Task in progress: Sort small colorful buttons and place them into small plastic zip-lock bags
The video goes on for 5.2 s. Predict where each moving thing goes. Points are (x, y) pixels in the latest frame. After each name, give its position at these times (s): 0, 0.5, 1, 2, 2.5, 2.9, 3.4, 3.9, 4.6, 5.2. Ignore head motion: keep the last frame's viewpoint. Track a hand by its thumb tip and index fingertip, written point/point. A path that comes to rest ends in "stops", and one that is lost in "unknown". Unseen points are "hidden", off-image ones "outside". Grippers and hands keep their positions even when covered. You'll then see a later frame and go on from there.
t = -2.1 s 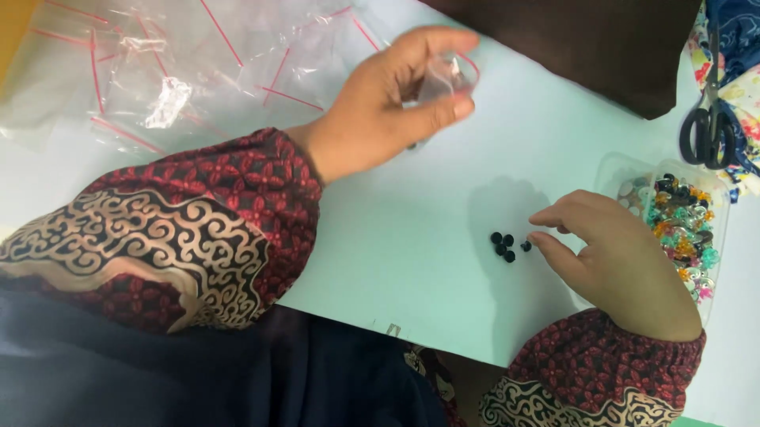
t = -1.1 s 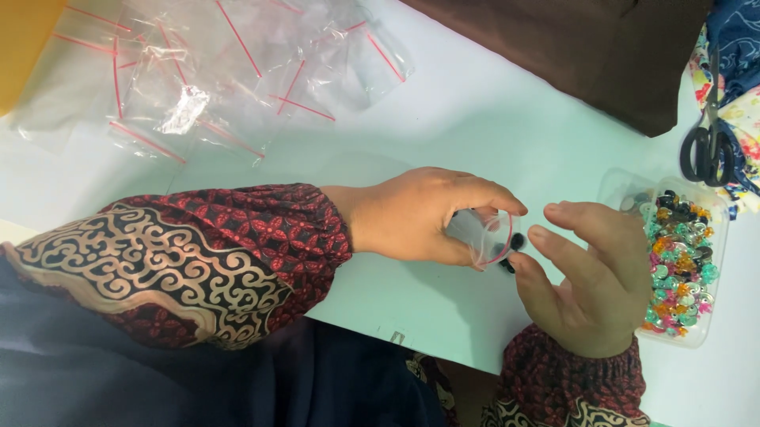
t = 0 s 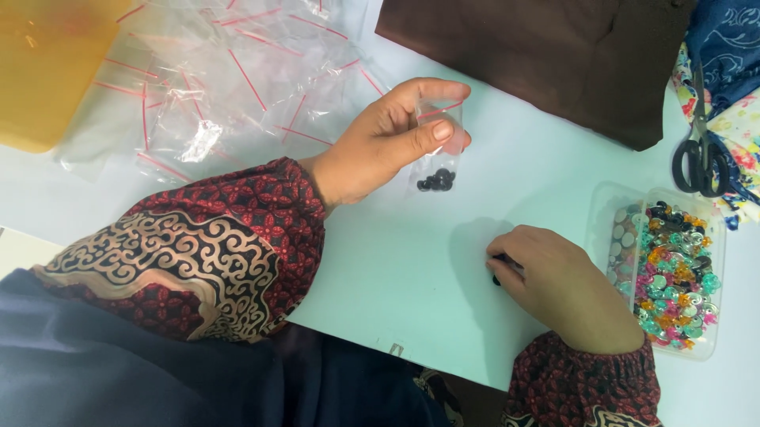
small clear zip-lock bag: (438, 148) (459, 171) (468, 248) (457, 168) (469, 239) (472, 258) (521, 164) outside outside outside
pair of black buttons: (502, 257) (502, 256) (517, 263) hidden hidden hidden hidden hidden hidden hidden
pair of black buttons: (496, 281) (496, 281) (496, 281) (506, 290) (548, 259) (488, 261) hidden hidden hidden hidden
left hand: (446, 129)/(462, 96) (465, 201)/(485, 153) (466, 271)/(498, 231) (469, 198)/(481, 146) (475, 270)/(500, 222) (473, 279)/(502, 241) (550, 143)/(594, 98) outside outside outside
right hand: (493, 265)/(493, 261) (497, 267)/(494, 260) (518, 281)/(536, 280) (504, 302)/(496, 285) (539, 264)/(565, 271) (498, 275)/(513, 247) (599, 201)/(600, 165) outside outside outside

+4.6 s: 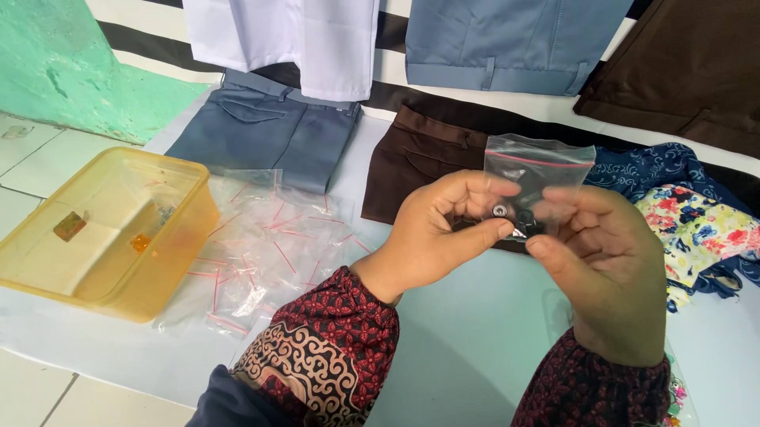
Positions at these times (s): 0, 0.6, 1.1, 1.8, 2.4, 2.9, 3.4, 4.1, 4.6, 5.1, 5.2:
small clear zip-lock bag: (534, 190) (538, 180) (543, 181) (537, 177) (547, 186) (547, 186) (547, 186) (547, 184) (540, 221) (541, 185) (535, 188)
left hand: (508, 226)/(514, 193) (501, 225)/(507, 181) (494, 216)/(503, 183) (492, 215)/(499, 181) (494, 215)/(506, 184) (490, 224)/(508, 186) (486, 219)/(506, 181) (487, 220)/(507, 183) (500, 224)/(510, 187) (502, 222)/(504, 175) (505, 231)/(507, 175)
right hand: (532, 241)/(549, 194) (534, 218)/(548, 188) (530, 224)/(548, 177) (533, 226)/(544, 182) (523, 226)/(540, 186) (528, 224)/(541, 185) (541, 214)/(547, 183) (517, 236)/(537, 179) (503, 240)/(529, 179) (536, 220)/(551, 182) (536, 219)/(549, 183)

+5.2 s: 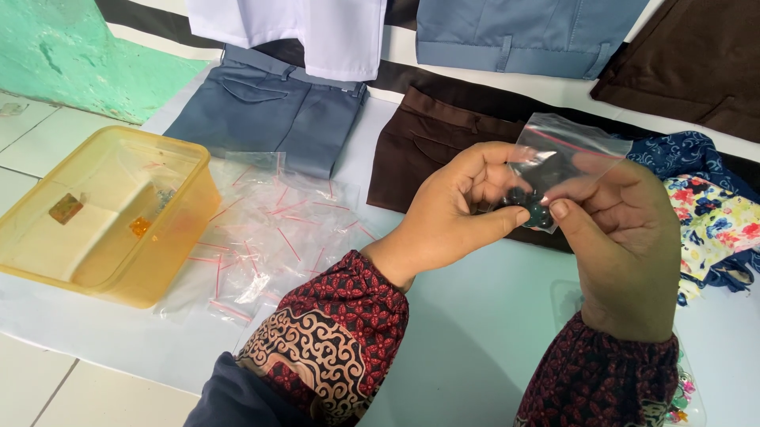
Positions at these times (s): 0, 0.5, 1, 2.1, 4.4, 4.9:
small clear zip-lock bag: (560, 172) (560, 177) (547, 197) (526, 210) hidden (79, 172)
left hand: (525, 217)/(531, 158) (528, 221)/(533, 170) (511, 184)/(524, 181) (509, 195)/(512, 169) (294, 199)/(298, 192) (41, 146)/(17, 136)
right hand: (559, 205)/(575, 167) (562, 200)/(558, 184) (564, 194)/(556, 195) (543, 199)/(546, 202) unknown

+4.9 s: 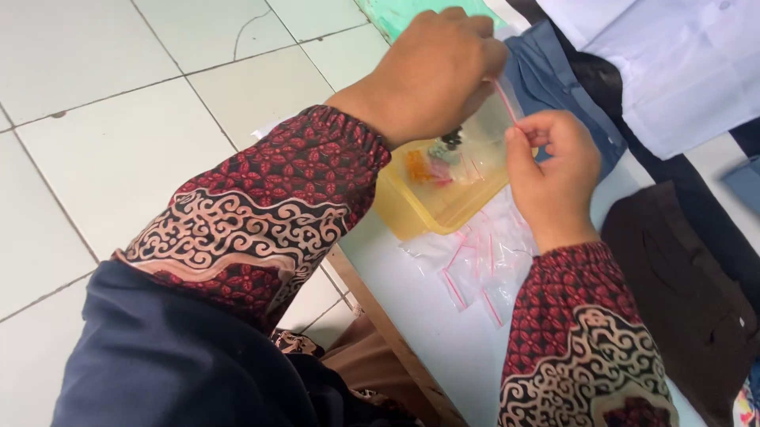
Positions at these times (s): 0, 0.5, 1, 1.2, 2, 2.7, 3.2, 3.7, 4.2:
small clear zip-lock bag: (475, 119) (469, 199) hidden hidden hidden hidden hidden hidden hidden
left hand: (486, 86)/(486, 69) (440, 351)/(453, 336) outside outside outside outside outside outside outside
right hand: (517, 135)/(524, 130) (520, 363)/(530, 359) outside outside outside outside outside outside outside

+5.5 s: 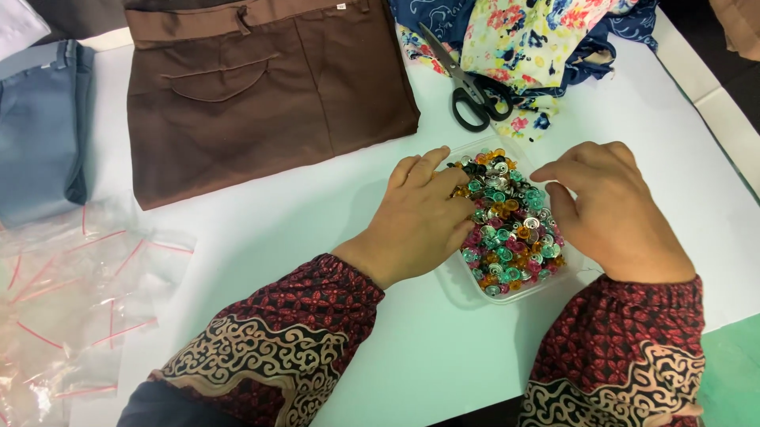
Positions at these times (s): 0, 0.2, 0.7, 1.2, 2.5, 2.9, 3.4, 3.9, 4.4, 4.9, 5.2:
translucent teal button: hidden hidden hidden hidden hidden (319, 267) (329, 293) hidden hidden hidden hidden
left hand: (471, 219)/(468, 219) (470, 219)/(472, 215) (475, 220)/(486, 203) (474, 219)/(480, 210) (482, 210)/(471, 212) (320, 271)/(317, 271) (326, 292)/(325, 290) (340, 287)/(339, 272) (481, 204)/(484, 204) (490, 176)/(495, 180) (487, 178)/(510, 178)
right hand: (554, 188)/(531, 180) (544, 211)/(536, 188) (505, 215)/(502, 203) (523, 193)/(511, 174) (521, 183)/(514, 165) (432, 233)/(425, 233) (356, 286)/(348, 277) (428, 241)/(419, 228) (558, 203)/(539, 185) (549, 201)/(534, 192) (545, 200)/(532, 187)

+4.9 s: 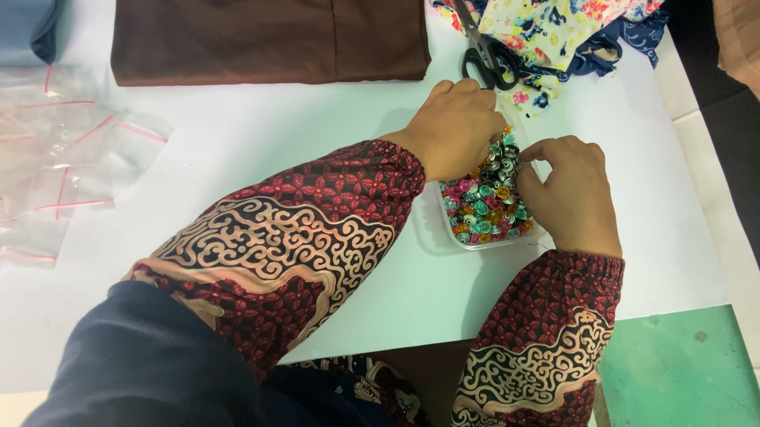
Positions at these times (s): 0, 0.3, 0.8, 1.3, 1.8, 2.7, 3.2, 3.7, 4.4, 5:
translucent teal button: hidden hidden hidden (287, 196) (299, 207) hidden hidden hidden hidden hidden
translucent teal button: hidden hidden hidden hidden hidden hidden hidden (445, 183) (279, 182) (286, 197)
translucent teal button: hidden hidden hidden hidden hidden hidden hidden hidden (299, 180) (317, 204)
left hand: (481, 139)/(485, 144) (477, 141)/(499, 146) (465, 148)/(473, 139) (287, 205)/(282, 189) (297, 216)/(296, 200) (405, 208)/(412, 197) (463, 192)/(465, 192) (434, 185)/(436, 178) (280, 188)/(273, 180) (278, 201)/(286, 195)
right hand: (530, 171)/(518, 162) (527, 170)/(517, 157) (530, 154)/(530, 145) (333, 222)/(335, 221) (301, 215)/(296, 207) (504, 180)/(485, 166) (495, 199)/(483, 182) (491, 177)/(492, 168) (299, 183)/(294, 175) (321, 194)/(300, 184)

